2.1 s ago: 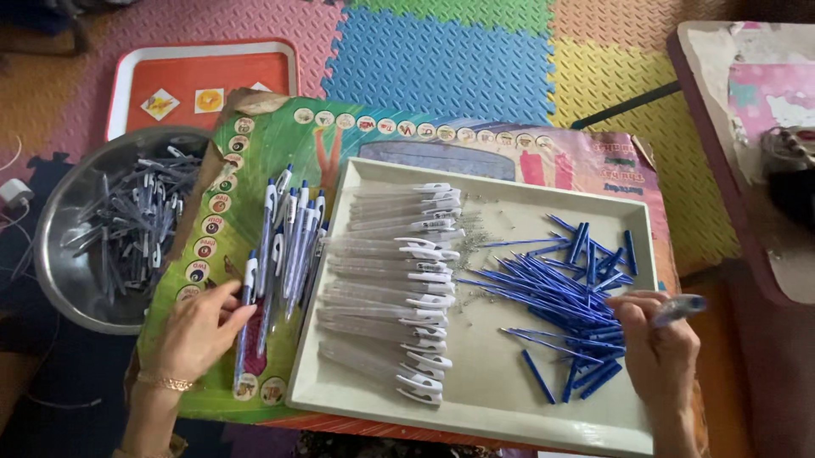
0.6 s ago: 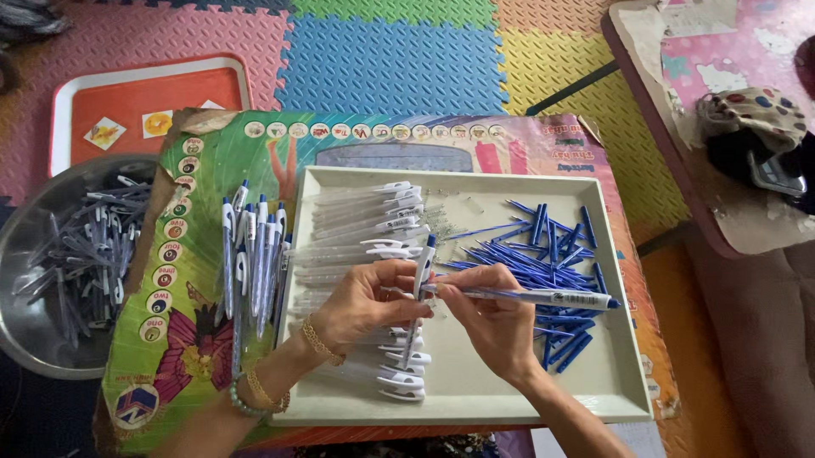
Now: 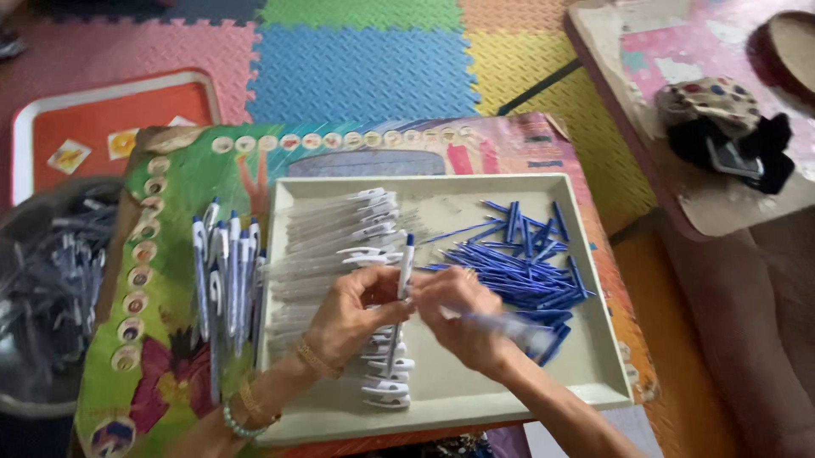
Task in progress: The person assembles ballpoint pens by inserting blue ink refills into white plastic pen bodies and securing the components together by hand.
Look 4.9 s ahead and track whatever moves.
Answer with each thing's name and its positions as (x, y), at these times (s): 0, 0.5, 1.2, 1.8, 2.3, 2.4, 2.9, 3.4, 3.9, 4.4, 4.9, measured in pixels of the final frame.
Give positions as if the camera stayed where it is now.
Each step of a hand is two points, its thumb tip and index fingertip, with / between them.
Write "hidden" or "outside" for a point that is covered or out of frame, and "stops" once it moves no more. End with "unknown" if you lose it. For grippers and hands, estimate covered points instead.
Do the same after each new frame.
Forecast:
clear ballpoint pen with white clip and blue button: (497, 324) (503, 255) (584, 239) (501, 268) (469, 268) (458, 268) (427, 263) (465, 255) (626, 226) (591, 240) (572, 242)
clear pen with white clip: (400, 303) (402, 324) (374, 270) (385, 237) (361, 342) (353, 367) (352, 366) (352, 366) (352, 366) (352, 366) hidden
blue ink refill: hidden (464, 287) (543, 260) (514, 260) hidden hidden hidden hidden hidden hidden hidden
left hand: (418, 310)/(413, 277) (424, 326)/(439, 299) (397, 268)/(404, 274) (427, 252)/(429, 252) (367, 343)/(370, 344) (354, 382)/(368, 359) (370, 307)/(375, 299) (421, 257)/(420, 263) (286, 247)/(282, 223) (212, 299)/(192, 286) (212, 313)/(192, 273)
right hand: (415, 296)/(418, 300) (456, 278)/(438, 270) (553, 248)/(545, 275) (491, 270)/(486, 255) (465, 275)/(460, 263) (455, 274)/(455, 264) (438, 274)/(441, 264) (464, 268)/(476, 265) (628, 218)/(587, 240) (565, 238)/(567, 231) (552, 238)/(547, 233)

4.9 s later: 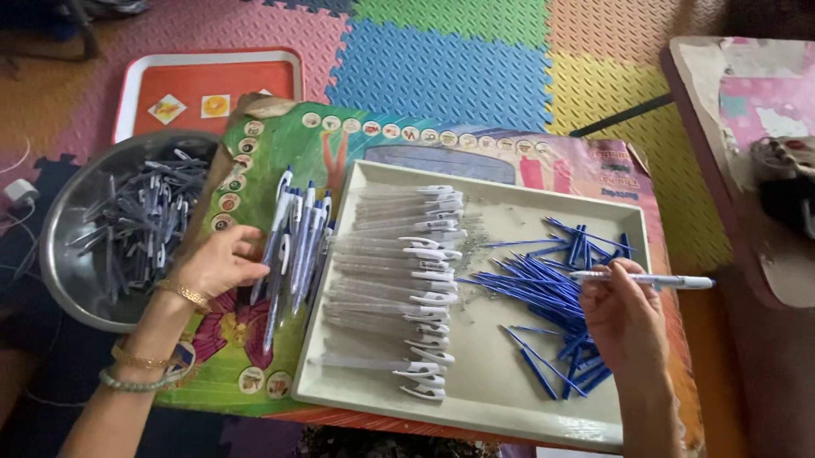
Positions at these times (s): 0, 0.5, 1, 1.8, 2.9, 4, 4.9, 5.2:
clear ballpoint pen with white clip and blue button: (641, 279) (603, 307) (563, 335) (485, 391) (558, 335) (729, 254) (633, 274) (596, 283)
clear pen with white clip: (271, 235) (361, 257) (448, 308) (447, 306) (458, 303) (432, 320) (429, 232) (425, 219)
blue ink refill: hidden hidden hidden hidden hidden (637, 258) (573, 269) hidden
left hand: (270, 271)/(259, 232) (365, 278)/(374, 242) (454, 320)/(465, 293) (457, 309)/(460, 286) (472, 306)/(469, 284) (453, 327)/(470, 307) (453, 249)/(456, 250) (455, 233)/(449, 238)
right hand: (618, 270)/(614, 264) (527, 301)/(537, 291) (487, 313)/(504, 310) (464, 336)/(453, 313) (483, 300)/(495, 306) (708, 234)/(668, 264) (590, 261)/(576, 267) (568, 270)/(558, 277)

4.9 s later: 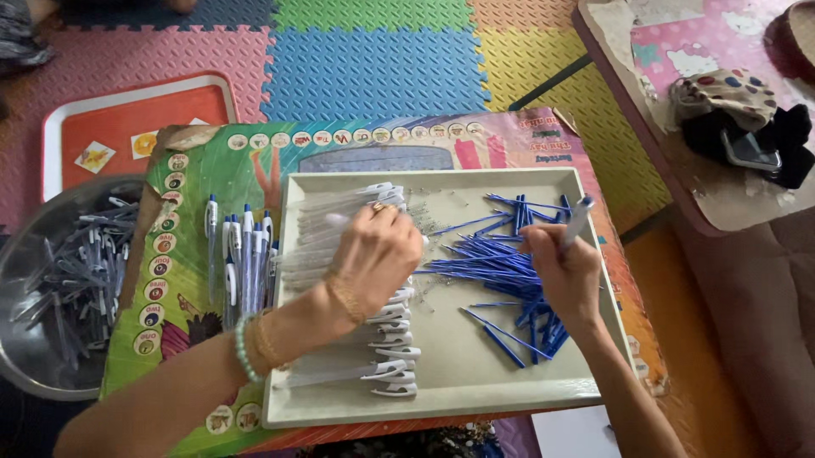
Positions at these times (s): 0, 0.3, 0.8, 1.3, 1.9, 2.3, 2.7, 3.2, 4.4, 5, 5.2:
clear ballpoint pen with white clip and blue button: (569, 233) (536, 249) (550, 249) (559, 254) (585, 262) (525, 273) (518, 276) (517, 274) (615, 194) (501, 215) (500, 211)
clear pen with white clip: (376, 232) (368, 219) (357, 360) (352, 352) hidden hidden hidden hidden hidden hidden hidden
clear pen with white clip: (211, 251) (211, 251) (211, 251) (209, 252) (341, 244) (414, 278) (414, 283) (413, 283) (395, 308) (413, 217) (402, 216)
blue ink refill: hidden hidden hidden hidden hidden hidden hidden hidden (550, 223) (470, 252) hidden
left hand: (399, 243)/(402, 244) (396, 228)/(391, 234) (354, 369)/(367, 338) (210, 254)/(208, 242) (341, 272)/(354, 239) (417, 289)/(433, 269) (421, 295)/(436, 261) (426, 289)/(434, 260) (415, 303)/(429, 283) (436, 235)/(442, 233) (430, 230)/(433, 231)
right hand: (529, 229)/(518, 237) (508, 242)/(502, 250) (536, 260)/(558, 228) (542, 266)/(543, 258) (531, 261)/(523, 252) (457, 273)/(466, 263) (452, 273)/(460, 265) (448, 272)/(458, 266) (587, 191)/(573, 216) (475, 234)/(459, 224) (470, 245)/(459, 236)

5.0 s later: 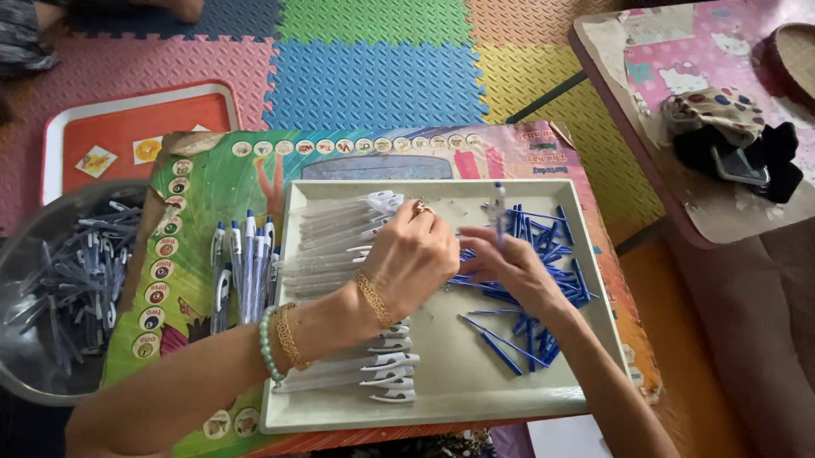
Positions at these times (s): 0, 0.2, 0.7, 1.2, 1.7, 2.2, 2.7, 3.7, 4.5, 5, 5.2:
clear ballpoint pen with white clip and blue button: (499, 223) (498, 219) (506, 255) (530, 254) (545, 284) (579, 271) (511, 276) (526, 267) (499, 265) (499, 273) (462, 346)
clear pen with white clip: (414, 223) (404, 222) (354, 280) (357, 360) (355, 360) (355, 360) (355, 360) hidden hidden hidden hidden
clear pen with white clip: (216, 272) (216, 272) (216, 272) (216, 272) (216, 272) (216, 272) (213, 283) (367, 269) (400, 283) (411, 284) (410, 281)
left hand: (436, 241)/(442, 239) (431, 236)/(433, 236) (359, 276)/(355, 288) (369, 385)/(380, 345) (424, 293)/(417, 303) (372, 214)/(364, 210) (243, 291)/(233, 273) (371, 278)/(381, 250) (407, 287)/(423, 257) (421, 288)/(425, 261) (423, 285)/(427, 262)
right hand: (474, 241)/(458, 230) (468, 252)/(458, 242) (514, 251)/(495, 243) (508, 258)/(503, 253) (522, 287)/(516, 277) (571, 272)/(560, 246) (516, 278)/(494, 254) (448, 280)/(448, 269) (429, 268)/(434, 259) (428, 272)/(436, 264) (419, 290)/(411, 292)

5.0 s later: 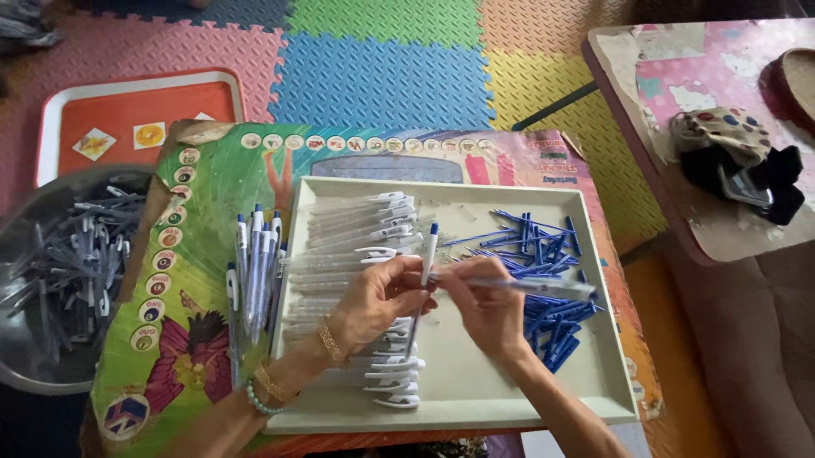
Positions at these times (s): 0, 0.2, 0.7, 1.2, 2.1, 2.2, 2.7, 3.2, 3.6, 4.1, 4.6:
clear ballpoint pen with white clip and blue button: (512, 284) (471, 356) (514, 249) (612, 241) (526, 264) (541, 258) (591, 222) (584, 240) (613, 264) (505, 281) (499, 285)
clear pen with white clip: (422, 290) (421, 287) (426, 318) (380, 313) (356, 251) (362, 297) (353, 405) stops
clear pen with white clip: (234, 324) (234, 324) (234, 324) (234, 324) (234, 324) (234, 324) (234, 324) (231, 331) (207, 305) (384, 311) (400, 310)
blue ink refill: hidden hidden (468, 279) (555, 268) hidden hidden hidden hidden hidden hidden hidden
left hand: (430, 294)/(435, 267) (433, 291)/(436, 268) (436, 325)/(456, 302) (406, 308)/(427, 288) (381, 251)/(378, 259) (378, 296)/(366, 307) (357, 406)/(364, 405) (235, 300)/(211, 272) (218, 294)/(214, 252) (392, 308)/(405, 279) (409, 313)/(419, 283)
right hand: (439, 279)/(448, 271) (430, 297)/(422, 298) (474, 270)/(467, 279) (582, 249)/(574, 276) (506, 255)/(495, 256) (508, 255)/(502, 250) (562, 235)/(551, 247) (568, 256)/(573, 247) (599, 265)/(559, 268) (425, 295)/(429, 281) (427, 293)/(431, 284)

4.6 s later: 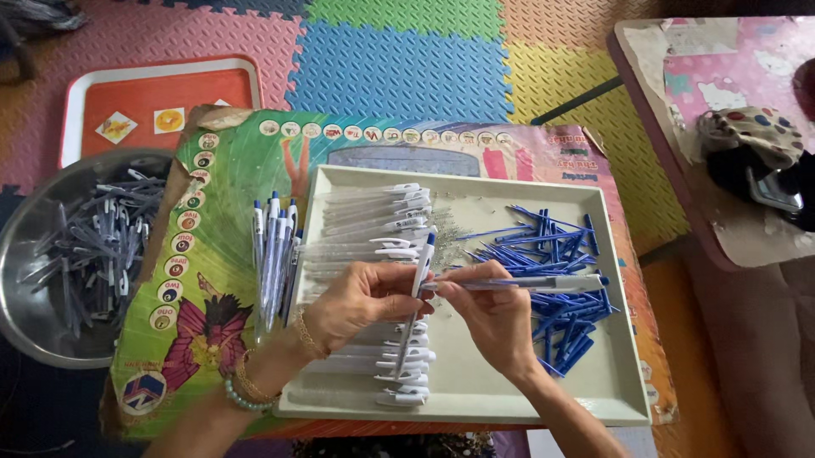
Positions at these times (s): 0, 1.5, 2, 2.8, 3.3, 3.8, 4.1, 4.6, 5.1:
clear ballpoint pen with white clip and blue button: (516, 282) (545, 217) (635, 232) (662, 243) (683, 260) (500, 303) (494, 270) (513, 301) (430, 346)
clear pen with white clip: (415, 303) (419, 323) (395, 264) (373, 325) (371, 344) (371, 344) hidden hidden hidden
blue ink refill: hidden (492, 262) (568, 267) (577, 264) (590, 288) hidden hidden hidden hidden
left hand: (423, 306)/(434, 276) (438, 323)/(456, 300) (409, 269)/(418, 271) (374, 343)/(392, 333) (437, 278)/(432, 300) (429, 278)/(425, 268) (433, 352)/(432, 342) (445, 318)/(440, 319) (274, 252)/(260, 226)
right hand: (441, 287)/(446, 278) (534, 234)/(522, 252) (599, 249)/(588, 272) (619, 246)/(607, 259) (637, 267)/(625, 286) (517, 300)/(502, 292) (499, 280)/(501, 263) (513, 309)/(510, 296) (454, 347)/(448, 337)

